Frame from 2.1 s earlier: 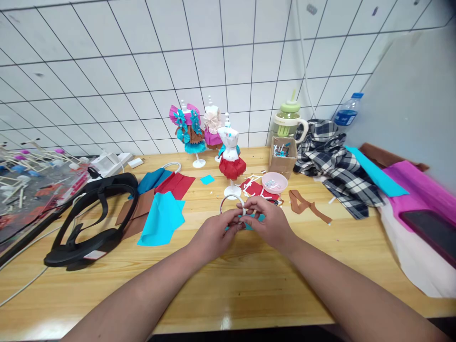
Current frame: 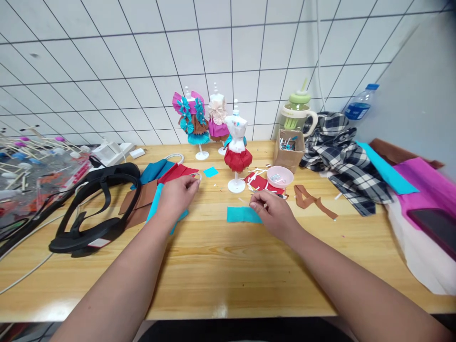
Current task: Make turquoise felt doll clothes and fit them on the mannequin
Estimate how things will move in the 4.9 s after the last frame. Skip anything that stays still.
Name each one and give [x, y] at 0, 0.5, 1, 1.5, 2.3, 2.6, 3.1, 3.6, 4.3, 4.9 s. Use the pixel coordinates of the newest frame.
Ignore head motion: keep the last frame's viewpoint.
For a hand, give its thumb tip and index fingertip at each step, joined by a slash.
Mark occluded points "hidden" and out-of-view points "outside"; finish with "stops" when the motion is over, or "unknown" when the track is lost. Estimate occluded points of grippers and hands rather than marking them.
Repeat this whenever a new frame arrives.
small turquoise felt strip: [245, 215] [235, 214] [232, 215] [233, 213] [232, 213] [234, 212] [236, 212] [237, 211] [245, 210] [248, 211]
thin white tape roll: [191, 182] [194, 191] [194, 191] [194, 191] [194, 191] [194, 191] [194, 191] [194, 191] [199, 188] [228, 200]
left hand: [200, 183]/[199, 186] [230, 209]/[232, 210] [227, 212]/[230, 211] [232, 213]/[230, 211] [228, 218]/[230, 210] [230, 216]/[231, 214] [229, 217]/[231, 214] [229, 217]/[229, 212] [211, 201]/[211, 196] [226, 213]/[225, 212]
right hand: [252, 203]/[252, 208] [241, 213]/[244, 220] [238, 212]/[241, 219] [239, 213]/[242, 218] [238, 215]/[240, 218] [240, 215]/[240, 218] [245, 210]/[245, 215] [244, 212]/[251, 211] [250, 212]/[254, 213] [241, 212]/[241, 192]

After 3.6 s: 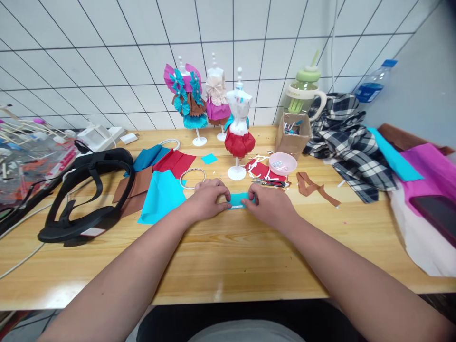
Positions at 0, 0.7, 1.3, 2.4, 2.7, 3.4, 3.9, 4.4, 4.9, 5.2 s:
small turquoise felt strip: [239, 199] [248, 198] [254, 198] [254, 198] [254, 198] [254, 198] [254, 198] [254, 198] [254, 199] [251, 203]
thin white tape roll: [192, 179] [197, 176] [229, 188] [228, 189] [228, 189] [226, 187] [227, 188] [184, 164] [191, 176] [191, 176]
left hand: [230, 205]/[229, 201] [210, 189]/[210, 184] [227, 201]/[226, 200] [239, 206]/[237, 209] [239, 206]/[235, 210] [237, 201]/[233, 206] [230, 194]/[225, 203] [196, 167]/[196, 175] [234, 200]/[240, 201] [235, 206]/[239, 207]
right hand: [245, 200]/[252, 200] [251, 200]/[255, 202] [243, 200]/[243, 180] [241, 203]/[244, 200] [242, 203]/[241, 192] [248, 194]/[245, 192] [247, 195]/[249, 200] [257, 190]/[258, 194] [254, 201]/[259, 206] [250, 201]/[253, 205]

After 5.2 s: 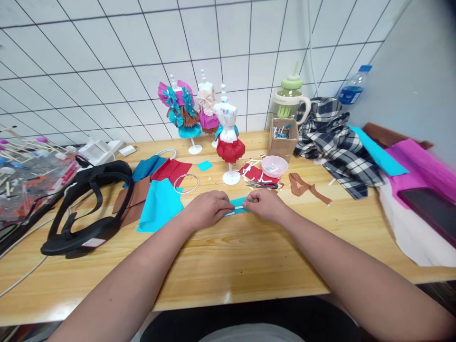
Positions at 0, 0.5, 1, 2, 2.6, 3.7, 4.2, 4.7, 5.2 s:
thin white tape roll: [186, 183] [186, 183] [186, 183] [186, 183] [186, 183] [186, 183] [189, 181] [220, 187] [228, 193]
left hand: [231, 210]/[235, 211] [233, 214]/[240, 208] [233, 215]/[240, 207] [233, 215]/[239, 213] [234, 215]/[241, 217] [229, 202]/[228, 196] [189, 186]/[188, 187] [216, 192]/[216, 192] [239, 210]/[242, 210]
right hand: [245, 205]/[248, 208] [244, 204]/[246, 208] [245, 201]/[244, 207] [242, 202]/[244, 205] [243, 201]/[250, 196] [248, 208]/[254, 204] [252, 205]/[258, 206] [242, 201]/[240, 184] [237, 203]/[238, 192]

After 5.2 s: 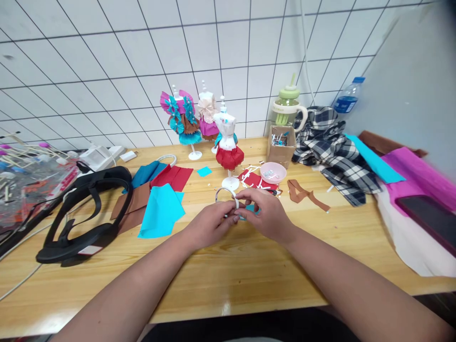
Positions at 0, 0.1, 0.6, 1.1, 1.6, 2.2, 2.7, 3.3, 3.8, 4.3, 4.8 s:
thin white tape roll: [227, 200] [226, 200] [224, 201] [217, 196] [221, 197] [183, 187] [187, 190] stops
left hand: [238, 217]/[241, 217] [237, 217]/[240, 219] [234, 214]/[234, 220] [231, 207]/[232, 211] [226, 204]/[221, 214] [200, 192]/[194, 194] [234, 221]/[241, 220] [238, 221]/[242, 219] [237, 221]/[243, 218] [238, 221]/[246, 218] [239, 222]/[247, 220]
right hand: [236, 210]/[237, 199] [236, 211]/[236, 200] [239, 208]/[243, 206] [244, 200]/[242, 203] [240, 203]/[239, 206] [255, 193]/[257, 195] [255, 208]/[260, 213] [250, 210]/[252, 214] stops

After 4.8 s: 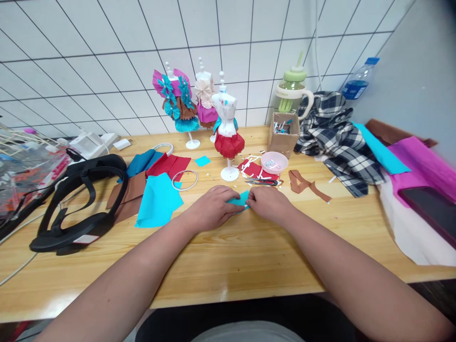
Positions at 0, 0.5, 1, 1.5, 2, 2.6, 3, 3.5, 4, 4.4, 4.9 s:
small turquoise felt strip: [240, 199] [240, 200] [233, 194] [240, 191] [232, 193] [236, 185] [240, 185] [236, 186] [232, 189] [235, 194] [232, 191]
left hand: [238, 212]/[246, 210] [236, 211]/[246, 210] [233, 204]/[230, 180] [234, 206]/[227, 199] [234, 196]/[231, 177] [235, 197]/[237, 199] [234, 195]/[239, 200] [235, 198]/[232, 197] [237, 199]/[235, 202] [237, 201]/[239, 203] [239, 196]/[238, 200]
right hand: [249, 201]/[252, 201] [254, 191]/[256, 193] [252, 188]/[252, 186] [262, 174]/[261, 163] [243, 196]/[237, 196] [249, 187]/[245, 189] [252, 184]/[249, 187] [249, 190]/[243, 190] [240, 197]/[240, 197] stops

